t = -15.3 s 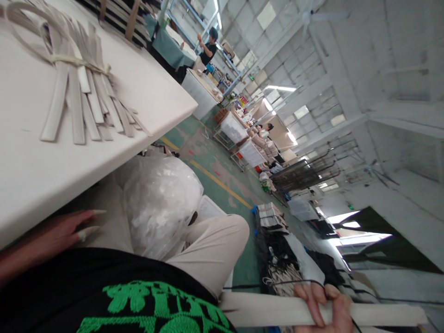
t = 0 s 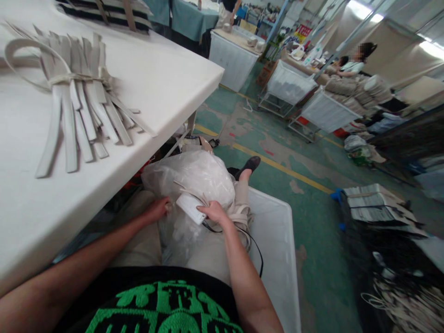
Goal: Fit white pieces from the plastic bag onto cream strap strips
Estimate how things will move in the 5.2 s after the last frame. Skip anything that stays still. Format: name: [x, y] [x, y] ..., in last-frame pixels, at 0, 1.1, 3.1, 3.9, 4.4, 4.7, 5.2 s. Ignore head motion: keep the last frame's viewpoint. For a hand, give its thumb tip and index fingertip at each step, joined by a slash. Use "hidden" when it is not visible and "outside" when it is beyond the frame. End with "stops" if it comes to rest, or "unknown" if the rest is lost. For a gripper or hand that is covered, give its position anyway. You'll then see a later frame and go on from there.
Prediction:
bunch of cream strap strips: [219, 215] [218, 224] [223, 220] [198, 221] [208, 222] [206, 216] [285, 209]
white power bank with black cable: [191, 207] [182, 229] [194, 213] [165, 225] hidden hidden hidden
clear plastic bag of white pieces: [193, 190] [199, 181] [193, 187] [189, 199] [187, 199] stops
left hand: [172, 206]/[171, 208] [198, 166]/[193, 170] [180, 185]/[175, 185] [136, 255]/[141, 251] unknown
right hand: [196, 209]/[201, 213] [195, 231]/[196, 233] [202, 216]/[204, 221] [166, 223]/[169, 222] [189, 217]/[189, 217] [197, 214]/[200, 219] [274, 200]/[267, 200]

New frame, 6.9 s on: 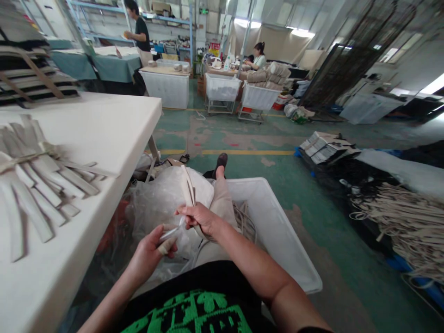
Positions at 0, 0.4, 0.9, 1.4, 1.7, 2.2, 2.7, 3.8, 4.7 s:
bunch of cream strap strips: [194, 213] [197, 193] [193, 203] [183, 250] [184, 257] [181, 230] [188, 214] [195, 224] [202, 217]
translucent white sleeve piece: [175, 232] [176, 220] [146, 215] [137, 213] [131, 212] [140, 203] [145, 196] [141, 211] [156, 211]
left hand: [178, 238]/[177, 234] [174, 242]/[175, 250] [157, 219]/[155, 224] unknown
right hand: [176, 210]/[175, 215] [181, 193]/[178, 197] [183, 201]/[179, 214] [177, 259]/[182, 264] [179, 268]/[185, 271] [168, 240]/[176, 249] [182, 221]/[183, 223] [182, 227]/[185, 232] [189, 205]/[189, 211]

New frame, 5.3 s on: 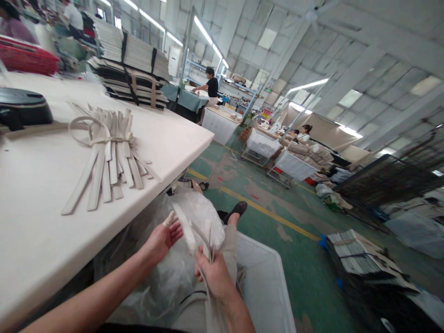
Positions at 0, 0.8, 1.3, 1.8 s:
bunch of cream strap strips: [207, 259] [203, 245] [213, 259] [191, 269]
translucent white sleeve piece: [182, 219] [189, 200] [203, 212] [185, 220]
left hand: [178, 217]/[181, 221] [195, 234]/[196, 240] [146, 311]/[139, 303] unknown
right hand: [195, 248]/[194, 258] [193, 235]/[187, 245] [206, 236]/[200, 245] [180, 258]/[177, 262]

